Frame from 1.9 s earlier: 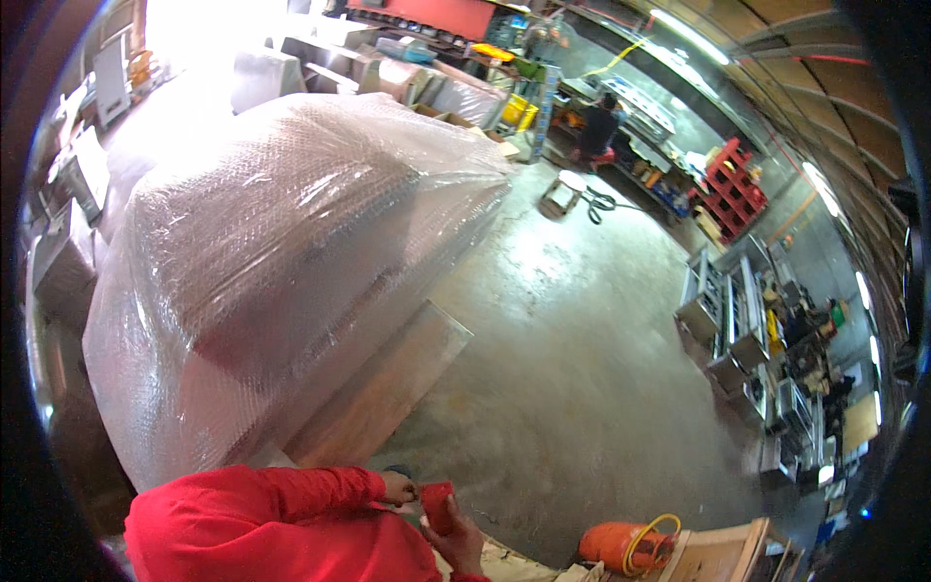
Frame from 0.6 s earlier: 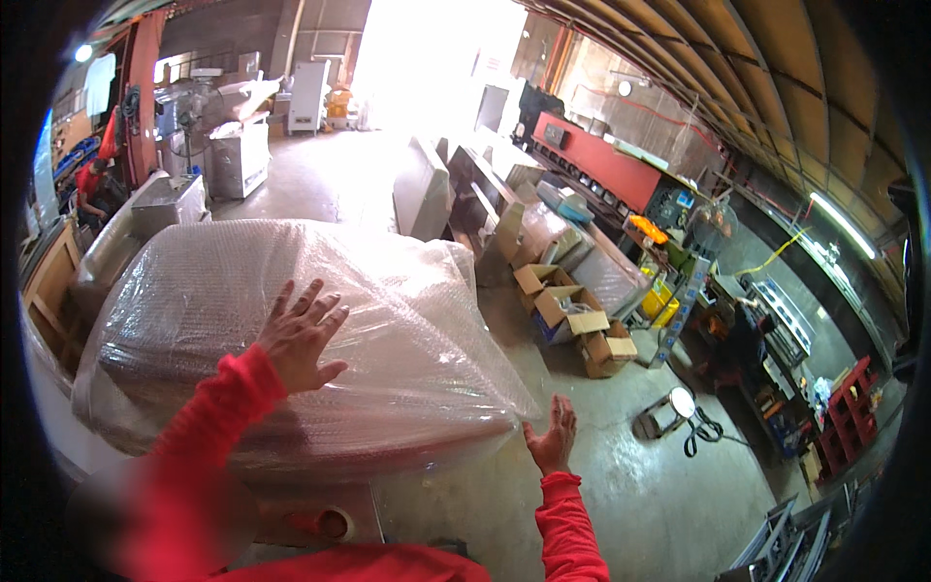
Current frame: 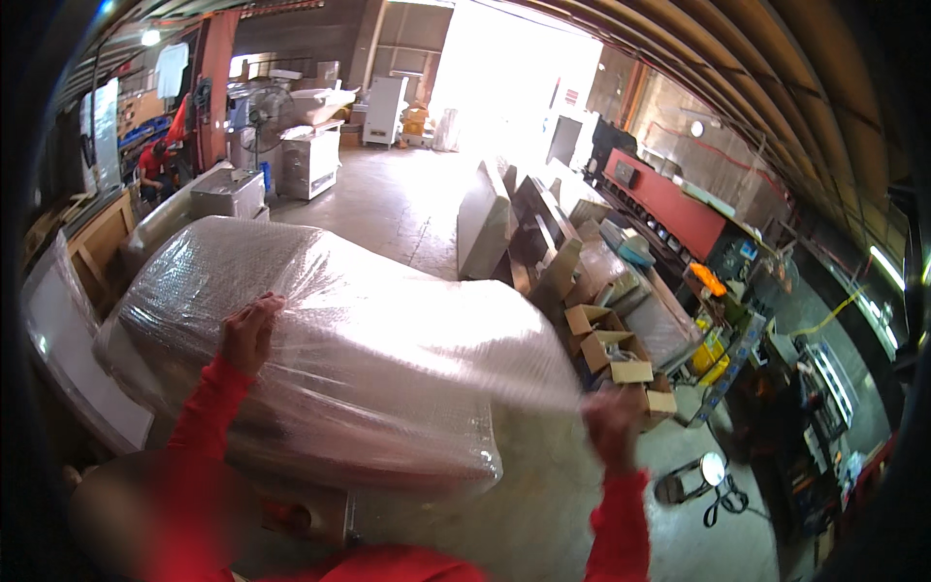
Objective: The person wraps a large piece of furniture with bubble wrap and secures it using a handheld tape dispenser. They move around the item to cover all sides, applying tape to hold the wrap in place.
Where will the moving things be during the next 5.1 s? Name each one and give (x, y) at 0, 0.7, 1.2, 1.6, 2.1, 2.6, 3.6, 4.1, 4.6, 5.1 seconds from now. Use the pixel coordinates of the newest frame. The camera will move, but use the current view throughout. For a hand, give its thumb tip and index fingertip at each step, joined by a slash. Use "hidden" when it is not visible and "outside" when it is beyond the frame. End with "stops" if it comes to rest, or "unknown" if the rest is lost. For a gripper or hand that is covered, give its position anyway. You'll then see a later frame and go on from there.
red tape dispenser with tape roll: (288, 517) (288, 517) (288, 517) (288, 517) (288, 517) (288, 517) outside (510, 527) (473, 540) (458, 522)
large bubble wrap sheet: (327, 349) (326, 365) (317, 366) (320, 362) (308, 356) stops
left hand: (267, 316)/(277, 304) (252, 332)/(266, 326) (241, 357)/(252, 351) (391, 502)/(404, 480) outside (295, 548)/(307, 538) (393, 562)/(396, 562) (499, 415)/(491, 415) (467, 435)/(472, 401) (438, 514)/(469, 503)
right hand: (590, 414)/(589, 414) (524, 493)/(521, 488) (485, 511)/(483, 501) (470, 518)/(477, 504) (376, 546)/(384, 534) (314, 537)/(307, 521) outside/(429, 581) (496, 551)/(526, 513) (458, 563)/(486, 527) (443, 540)/(471, 510)

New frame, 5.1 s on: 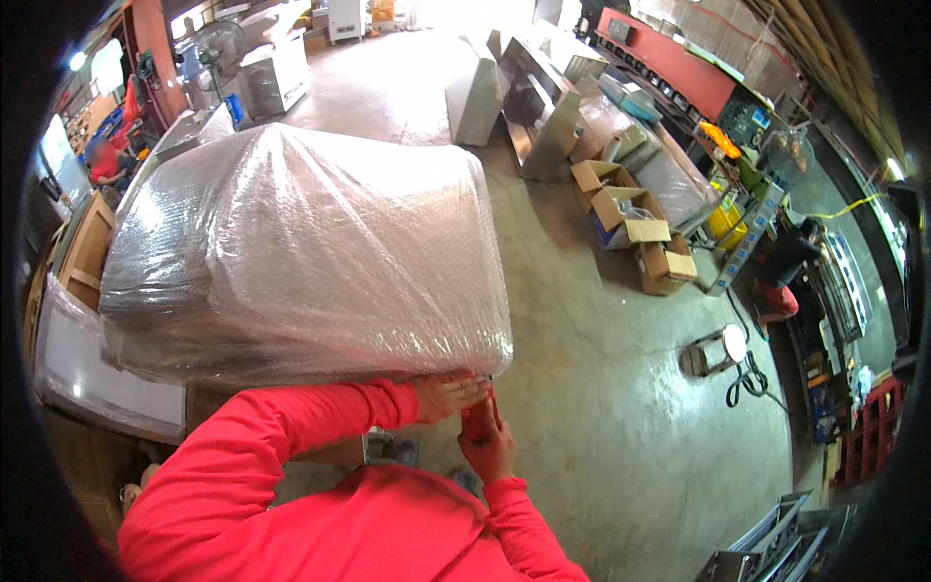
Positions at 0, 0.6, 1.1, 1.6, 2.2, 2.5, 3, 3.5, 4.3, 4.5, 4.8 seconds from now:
red tape dispenser with tape roll: (479, 416) (468, 433) (377, 457) (306, 426) (302, 419) (302, 419) (302, 419) (302, 419) (302, 419) (337, 430) (338, 433)
large bubble wrap sheet: (308, 259) (316, 263) (261, 283) (223, 258) (239, 245) (242, 248) (254, 242) (263, 244) (292, 242) (305, 244) (318, 245)
left hand: (455, 409)/(487, 393) (446, 390)/(473, 381) (427, 407)/(443, 375) (262, 254)/(265, 230) (257, 259)/(250, 234) (261, 279)/(263, 264) (220, 291)/(241, 273) (234, 285)/(252, 273) (239, 265)/(253, 263) (229, 270)/(241, 267) (230, 277)/(243, 269)
right hand: (465, 438)/(491, 400) (462, 453)/(469, 436) (382, 461)/(373, 453) (310, 435)/(303, 410) (327, 253)/(329, 219) (284, 256)/(284, 231) (261, 286)/(260, 262) (278, 272)/(277, 243) (306, 423)/(302, 402) (325, 450)/(325, 420) (334, 451)/(336, 424)

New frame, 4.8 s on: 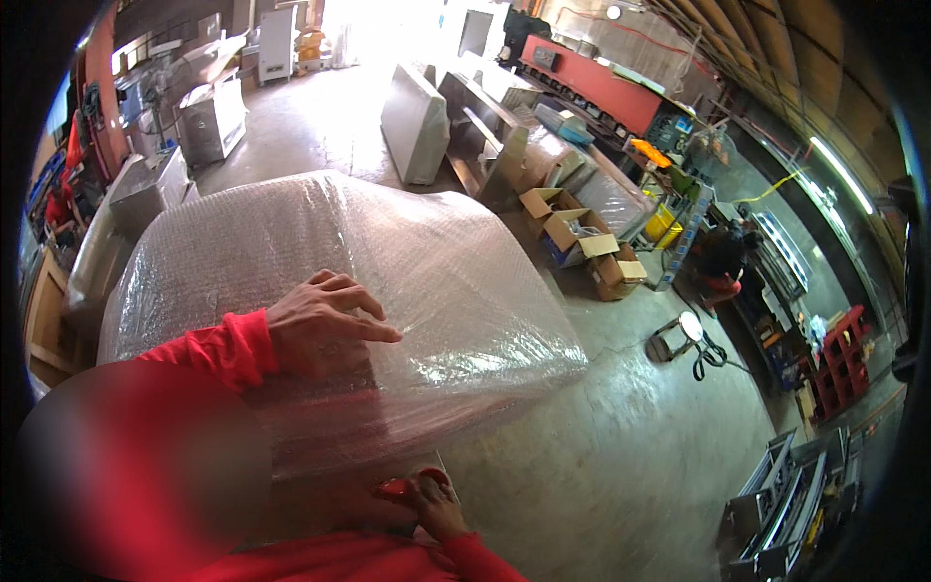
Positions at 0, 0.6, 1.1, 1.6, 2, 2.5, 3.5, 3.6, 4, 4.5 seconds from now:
red tape dispenser with tape roll: (415, 489) (473, 516) (460, 515) (470, 403) (430, 440) (441, 469) (463, 520) (469, 518) (509, 456) (487, 453)
left hand: (359, 358)/(381, 346) (440, 475)/(462, 432) (456, 486)/(449, 480) (469, 260)/(455, 253) (388, 296)/(406, 244) (436, 410)/(454, 395) (475, 463)/(452, 466) (487, 463)/(461, 471) (502, 317)/(488, 315) (460, 326)/(475, 289)
right hand: (416, 507)/(413, 480) (427, 540)/(498, 510) (432, 531)/(509, 499) (488, 403)/(485, 354) (436, 457)/(451, 397) (464, 501)/(457, 452) (445, 535)/(495, 513) (451, 536)/(500, 510) (495, 485)/(532, 433) (484, 483)/(497, 429)

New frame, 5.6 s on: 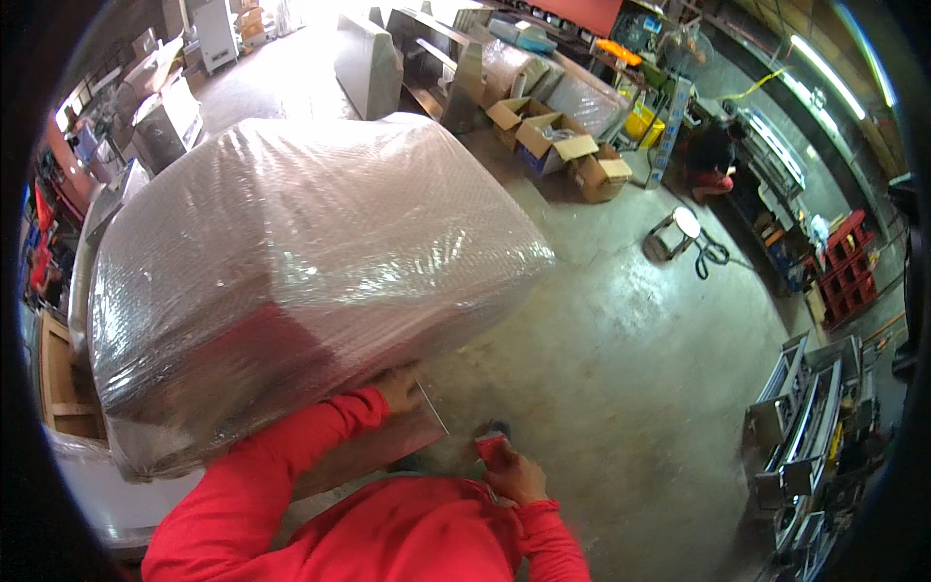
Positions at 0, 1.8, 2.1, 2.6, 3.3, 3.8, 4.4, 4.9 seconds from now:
red tape dispenser with tape roll: (493, 451) (531, 190) (508, 216) (507, 227) (521, 201) (511, 191) (457, 195) (460, 213)
large bubble wrap sheet: (298, 269) (390, 180) (390, 180) (347, 223) (313, 271) (313, 271) (313, 271) (300, 282)
left hand: (423, 398)/(427, 375) (469, 201)/(471, 211) (456, 216)/(435, 206) (499, 239)/(478, 221) (491, 233)/(494, 248) (482, 193)/(483, 200) (409, 163)/(394, 153) (447, 229)/(432, 212)
right hand: (488, 471)/(503, 441) (552, 197)/(517, 182) (526, 221)/(492, 205) (524, 229)/(492, 223) (534, 211)/(506, 192) (528, 199)/(499, 182) (476, 203)/(444, 187) (478, 216)/(449, 211)

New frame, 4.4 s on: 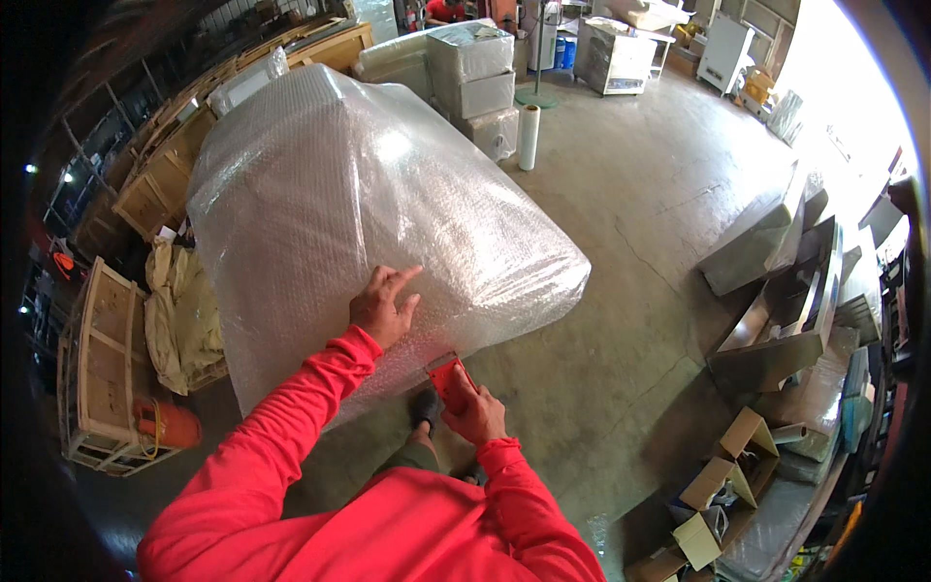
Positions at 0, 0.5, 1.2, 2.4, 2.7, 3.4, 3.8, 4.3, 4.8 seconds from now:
red tape dispenser with tape roll: (451, 386) (460, 398) (485, 440) (464, 401) (457, 372) (511, 426) (527, 404) (507, 362) (476, 370)
large bubble wrap sheet: (367, 240) (365, 237) (369, 246) (383, 228) (374, 227) (382, 235) stops
left hand: (413, 299)/(416, 274) (431, 382)/(453, 362) (484, 387)/(477, 407) (453, 370)/(477, 350) (438, 366)/(462, 352) (522, 390)/(502, 400) (556, 378)/(533, 381) (578, 276)/(582, 276) (554, 301)/(555, 288)
right hand: (445, 413)/(458, 366) (457, 422)/(465, 384) (475, 464)/(502, 424) (460, 407)/(475, 373) (458, 388)/(461, 368) (490, 436)/(535, 418) (504, 413)/(555, 405) (519, 364)/(533, 347) (484, 372)/(496, 351)

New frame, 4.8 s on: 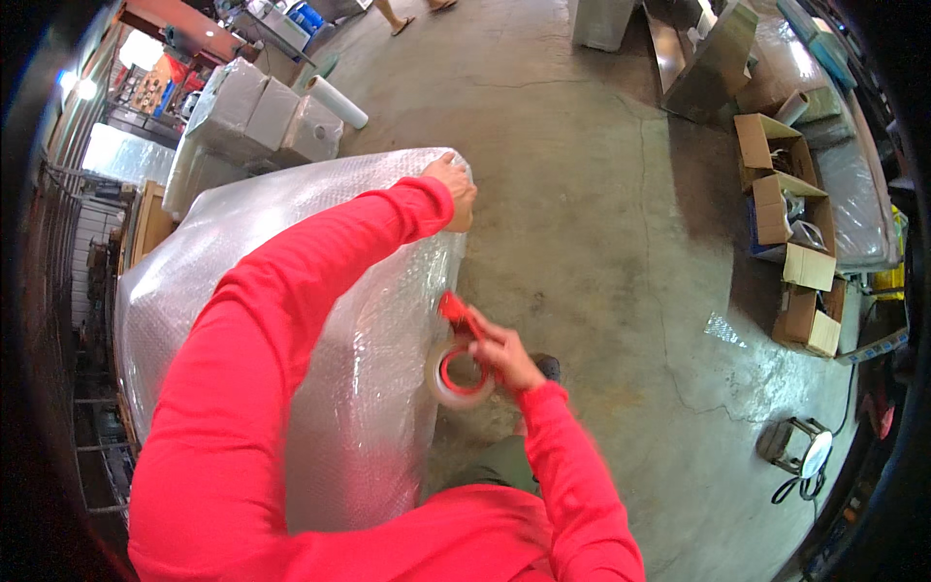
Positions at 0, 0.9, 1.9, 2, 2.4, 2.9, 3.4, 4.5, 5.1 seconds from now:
red tape dispenser with tape roll: (461, 358) (432, 442) outside (403, 571) (483, 580) (508, 574) (519, 443) (445, 496) (440, 564)
large bubble wrap sheet: (313, 327) (313, 327) (313, 327) (313, 327) (285, 315) (290, 319) (290, 319) (290, 319) (289, 362)
left hand: (461, 217)/(451, 203) (353, 532)/(337, 499) (392, 572)/(383, 555) (377, 559)/(378, 541) (357, 546)/(362, 531) (461, 542)/(471, 527) (507, 374)/(496, 376) (435, 466)/(440, 431) (411, 535)/(416, 506)
right hand: (468, 356)/(462, 320) (439, 436)/(429, 403) outside/(398, 562) (386, 573)/(390, 551) outside/(491, 550) outside/(527, 563) (506, 473)/(541, 416) (445, 497)/(435, 459) (443, 568)/(427, 540)

